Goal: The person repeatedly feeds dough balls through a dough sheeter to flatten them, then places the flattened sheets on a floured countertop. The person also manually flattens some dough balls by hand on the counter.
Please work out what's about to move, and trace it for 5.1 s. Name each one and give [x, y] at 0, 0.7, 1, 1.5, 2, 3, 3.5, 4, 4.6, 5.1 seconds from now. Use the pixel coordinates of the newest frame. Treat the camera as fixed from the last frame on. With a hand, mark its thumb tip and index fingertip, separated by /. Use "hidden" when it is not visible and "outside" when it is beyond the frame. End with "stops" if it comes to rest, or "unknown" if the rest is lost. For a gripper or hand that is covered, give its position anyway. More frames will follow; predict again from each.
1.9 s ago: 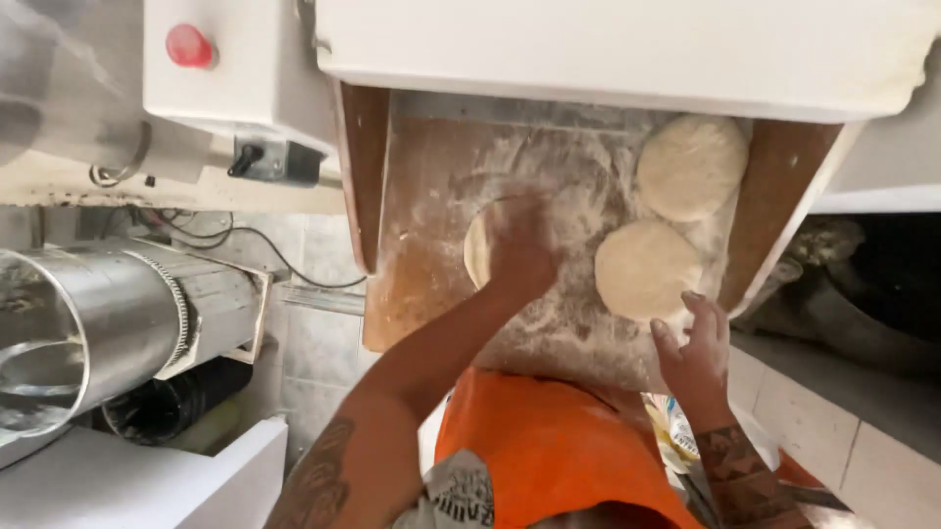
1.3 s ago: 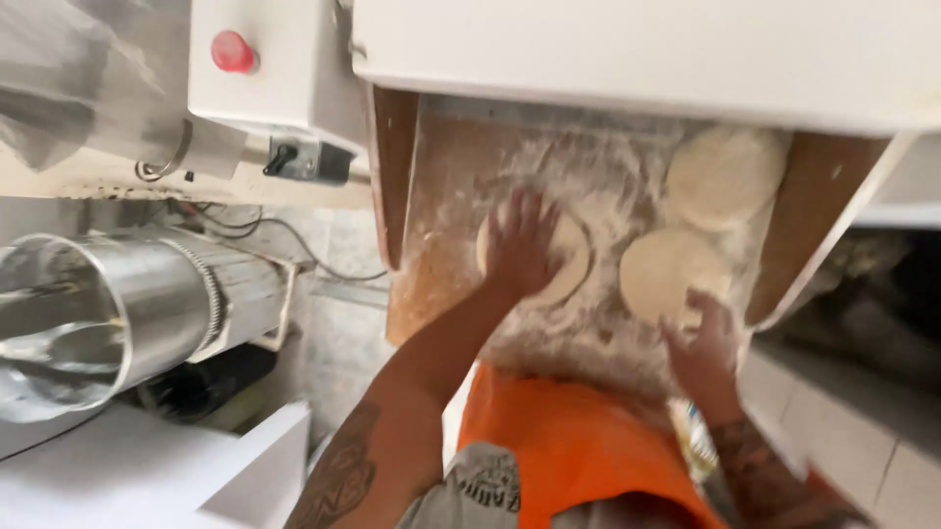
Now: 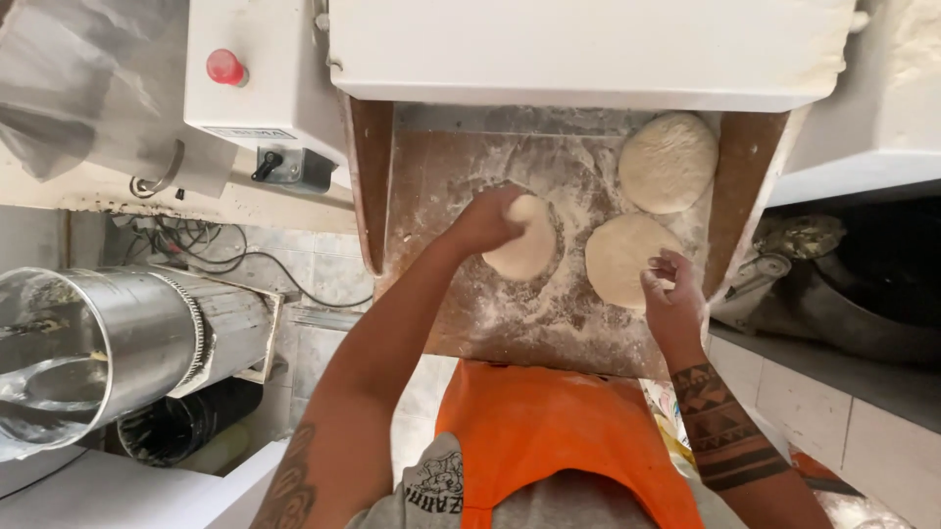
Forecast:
pale dough round: [520, 240] [519, 256] [528, 246] [522, 257] [538, 236] [519, 253] [520, 269] [606, 5] outside [577, 32]
left hand: [523, 232]/[528, 196] [485, 278]/[481, 250] [459, 307]/[444, 272] [492, 269]/[472, 240] [495, 256]/[498, 242] [507, 257]/[494, 226] [514, 253]/[514, 222] outside [505, 184]/[510, 177] [501, 98]/[511, 102]
right hand: [648, 273]/[667, 253] [493, 255]/[515, 210] [462, 265]/[472, 213] [515, 220]/[522, 191] [564, 246]/[572, 228] [527, 262]/[534, 221] [530, 273]/[542, 256] [662, 7]/outside [640, 202]/[638, 202] [601, 77]/[586, 84]

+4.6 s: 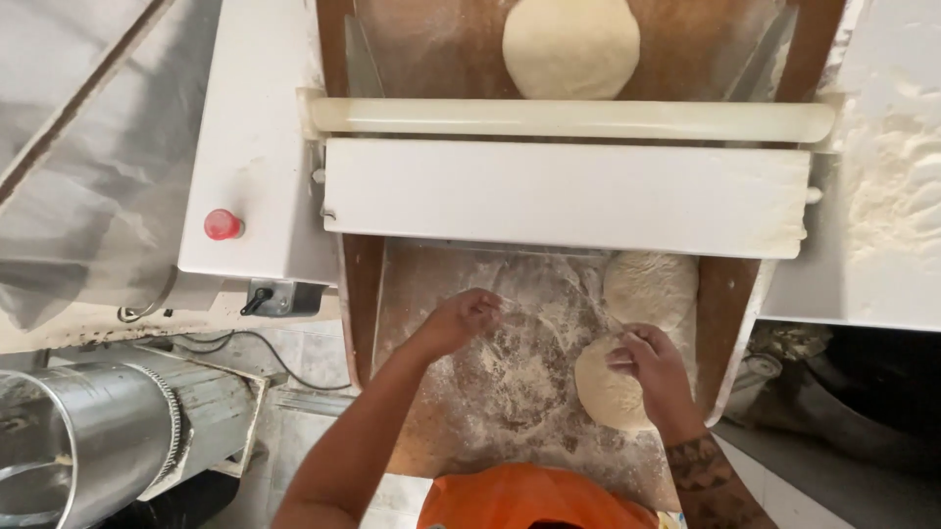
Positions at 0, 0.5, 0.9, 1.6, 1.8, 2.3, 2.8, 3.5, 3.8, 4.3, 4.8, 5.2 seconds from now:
pale dough round: [570, 44] [559, 177] [552, 261] [519, 331] [479, 384] [466, 402] stops
pale dough round: [615, 382] [615, 382] [615, 382] [615, 382] [615, 382] [623, 384] [620, 370] [582, 59] [582, 59] [560, 231] [550, 315] [531, 361]
left hand: [493, 314]/[498, 304] [489, 222]/[500, 221] [485, 243]/[493, 239] [456, 347]/[451, 348] [417, 398]/[408, 397] [596, 381]/[581, 349] [591, 359]/[580, 331] [510, 309]/[510, 305] [513, 239]/[511, 243] [520, 251]/[509, 248] [467, 308]/[470, 311] [475, 338]/[463, 329]
right hand: [626, 334]/[624, 330] [584, 216]/[570, 218] [576, 264]/[579, 264] [528, 389]/[541, 378] [495, 444]/[508, 432] [637, 381]/[672, 365] [643, 356]/[658, 325] [607, 299]/[604, 292] [607, 230]/[590, 230] [584, 250]/[584, 254] [576, 354]/[583, 353] [567, 377]/[571, 361]

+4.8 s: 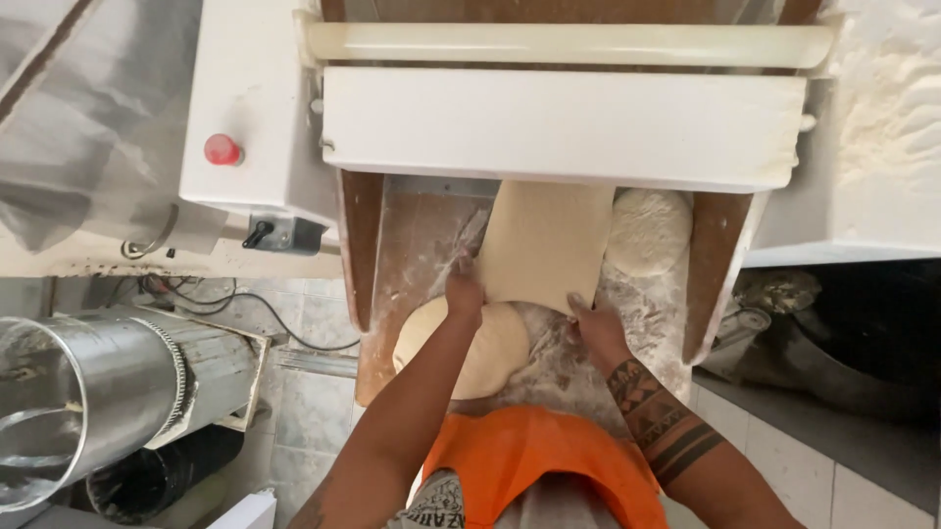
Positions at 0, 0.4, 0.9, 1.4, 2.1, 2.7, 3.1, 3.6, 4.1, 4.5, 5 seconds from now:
pale dough round: [545, 242] [524, 291] [464, 356] [469, 337] stops
pale dough round: [648, 231] [648, 231] [648, 231] [646, 233] [602, 328] [597, 333] [601, 332] [599, 318] [591, 327] outside outside
left hand: [464, 256]/[467, 261] [472, 281]/[461, 274] [395, 371]/[371, 350] [599, 236]/[591, 213] [581, 332]/[566, 315] [583, 330]/[568, 314] [567, 314]/[567, 295] [583, 319]/[578, 294] [580, 326]/[573, 300] outside [498, 262]/[495, 256]
right hand: [570, 295]/[577, 296] [562, 312]/[565, 299] [507, 403]/[513, 382] [669, 250]/[664, 255] [641, 333]/[657, 338] [874, 112]/[890, 124] [693, 312]/[683, 298] [663, 332]/[668, 323] [606, 324]/[615, 312] [755, 47]/[795, 3] [626, 280]/[634, 274]

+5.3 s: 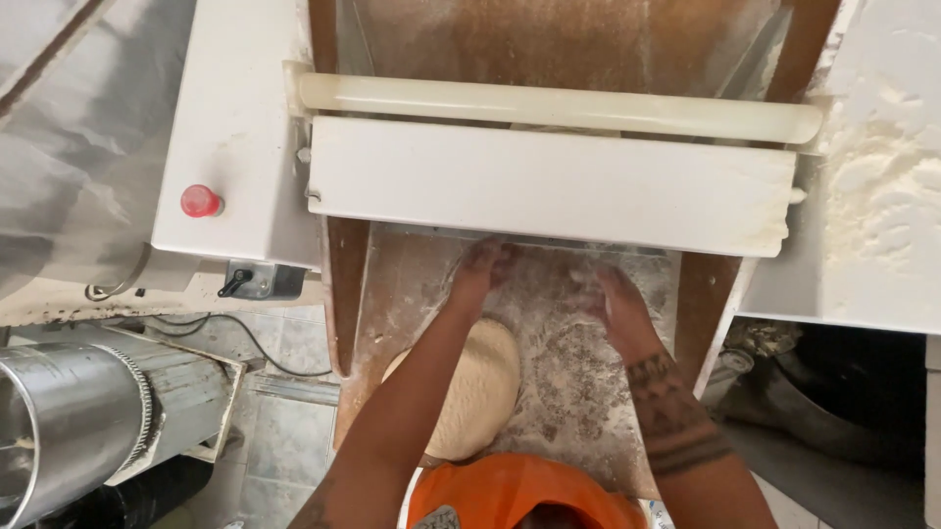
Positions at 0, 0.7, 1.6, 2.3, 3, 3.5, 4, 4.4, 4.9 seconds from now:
pale dough round: [567, 123] [546, 267] [511, 339] [461, 392] [462, 394] outside outside outside outside
left hand: [492, 244]/[498, 242] [490, 253]/[490, 257] [449, 322]/[451, 319] [398, 392]/[374, 381] [421, 394]/[427, 368] [509, 506]/[524, 497] outside outside outside
right hand: [593, 262]/[586, 259] [576, 275]/[580, 283] [540, 386]/[545, 370] [524, 431]/[525, 423] [472, 434]/[481, 412] outside outside outside outside

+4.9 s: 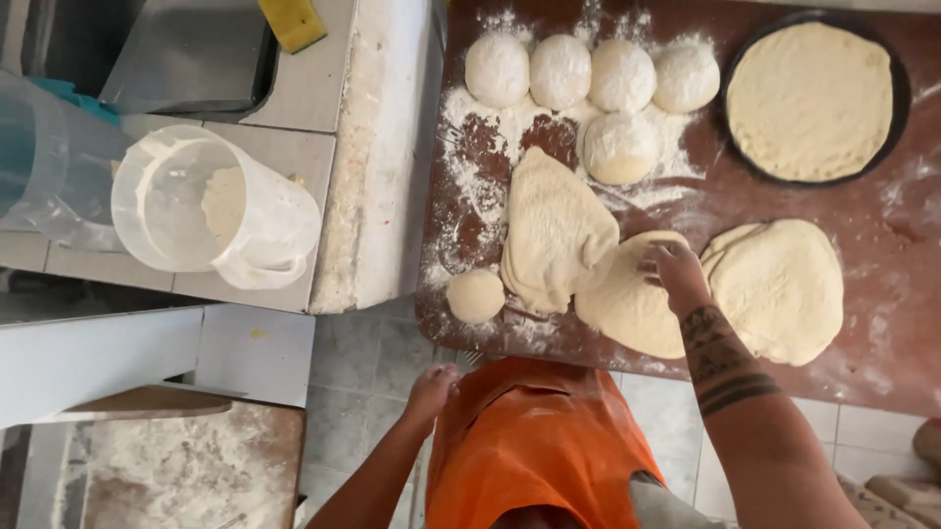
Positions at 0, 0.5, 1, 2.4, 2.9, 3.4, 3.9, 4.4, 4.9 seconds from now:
floured dough ball: [620, 147] [611, 154] [616, 151] [678, 101] [581, 215] [555, 283] [595, 239] [625, 161] [629, 161]
left hand: [457, 372]/[456, 367] [507, 349]/[501, 346] [510, 356]/[505, 352] [501, 389]/[492, 384] [528, 186]/[583, 163] [503, 261]/[540, 247] [556, 203]/[586, 200] [561, 210]/[556, 200] [519, 298]/[523, 306]
right hand: [648, 246]/[650, 244] [599, 157]/[609, 128] [588, 170]/[581, 145] [669, 98]/[685, 47] [621, 186]/[613, 166] [624, 162]/[625, 136] [681, 179]/[656, 173] [666, 159]/[681, 148] [593, 154]/[606, 117]

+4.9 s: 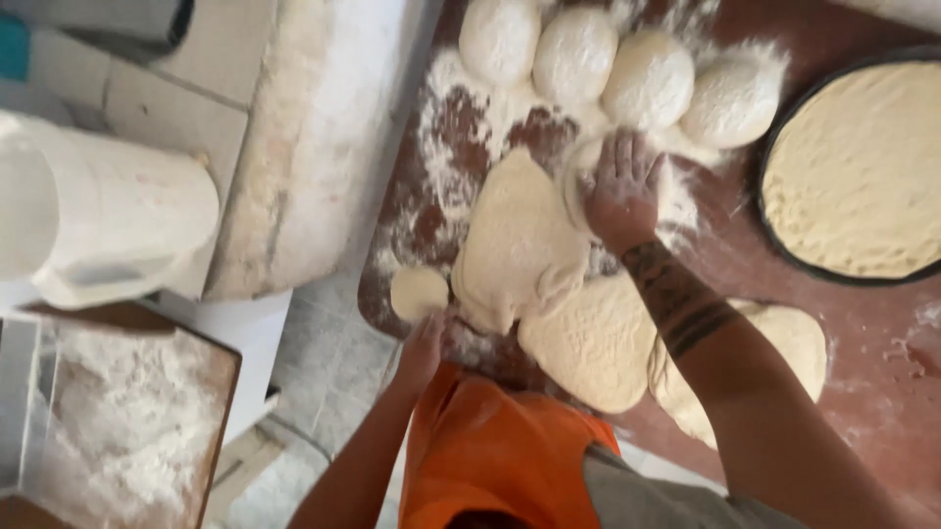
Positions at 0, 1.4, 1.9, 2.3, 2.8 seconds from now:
floured dough ball: [617, 185] [599, 183] [600, 159] [588, 157] [365, 315]
left hand: [445, 307]/[457, 310] [390, 403]/[397, 398] [391, 403]/[400, 395] [401, 387]/[403, 380] [295, 334]/[333, 314]
right hand: [577, 166]/[605, 126] [601, 178]/[626, 171] [618, 180]/[632, 176] [602, 175]/[598, 148] [330, 354]/[329, 325]

